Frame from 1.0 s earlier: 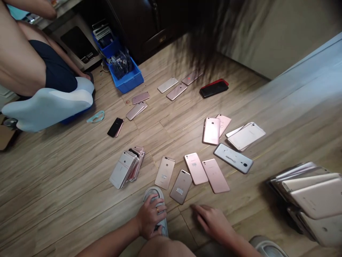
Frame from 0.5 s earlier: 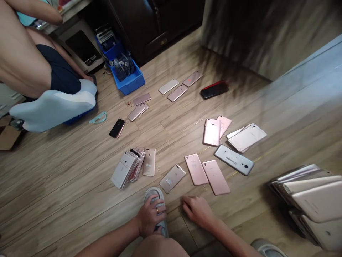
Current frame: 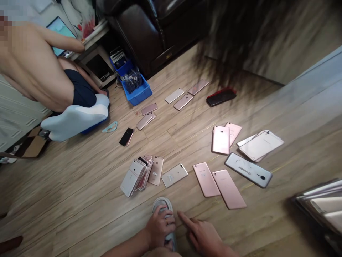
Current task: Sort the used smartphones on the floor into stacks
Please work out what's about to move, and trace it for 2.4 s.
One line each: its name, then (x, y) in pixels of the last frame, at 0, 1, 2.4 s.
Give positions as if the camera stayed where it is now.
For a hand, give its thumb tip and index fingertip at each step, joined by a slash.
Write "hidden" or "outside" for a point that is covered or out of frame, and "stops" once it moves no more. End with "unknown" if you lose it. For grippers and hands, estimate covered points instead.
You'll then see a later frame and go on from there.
gold phone with white label: (156, 171) (162, 166) (174, 170)
right hand: (194, 233)/(179, 211) (197, 220)/(188, 211) (196, 216)/(191, 216)

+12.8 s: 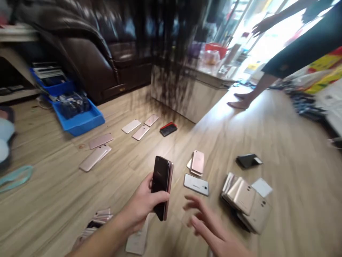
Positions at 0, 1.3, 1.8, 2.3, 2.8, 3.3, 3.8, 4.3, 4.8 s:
black phone stacked with a pink phone: (162, 187) (206, 162) hidden hidden hidden hidden hidden (198, 150) (198, 150)
pair of rose-gold phones: (95, 158) (95, 158) (101, 154) (99, 156) (99, 157) (103, 157) (108, 142) (107, 142) (137, 131)
left hand: (172, 196)/(167, 180) (152, 176)/(154, 178) (100, 164)/(93, 158) (97, 167)/(90, 160) (93, 161)/(91, 155) (108, 161)/(99, 156) (108, 148)/(105, 141) (110, 149)/(105, 142) (139, 138)/(134, 132)
right hand: (197, 216)/(188, 200) (212, 166)/(212, 167) unknown

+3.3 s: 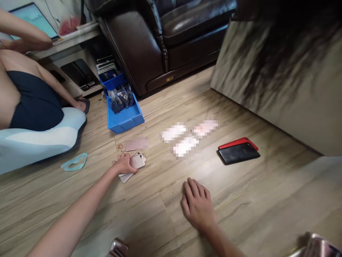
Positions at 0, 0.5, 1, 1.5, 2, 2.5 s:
pair of rose-gold phones: (133, 165) (140, 146) (140, 147) (177, 143) (187, 143) (181, 133)
left hand: (137, 171)/(131, 160) (140, 154)/(139, 144) (141, 155)/(139, 144) (177, 153)/(172, 142) (193, 153)/(182, 137) (179, 140)/(176, 130)

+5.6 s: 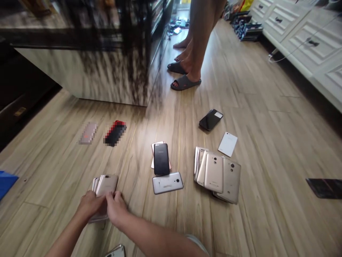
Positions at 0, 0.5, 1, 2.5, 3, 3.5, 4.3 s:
pair of rose-gold phones: (104, 194) (117, 194) (164, 160) hidden (160, 149) stops
glossy black phone: (115, 135) (115, 135) (115, 135) (112, 137) (90, 135) (101, 134) (117, 133)
left hand: (109, 193)/(99, 196) (119, 190)/(115, 192) (163, 158)/(159, 154) (104, 181)/(93, 180) (105, 183)/(95, 179) stops
right hand: (110, 192)/(109, 196) (121, 189)/(120, 191) (167, 155)/(170, 152) (113, 136)/(117, 125) (92, 128)/(99, 124) unknown

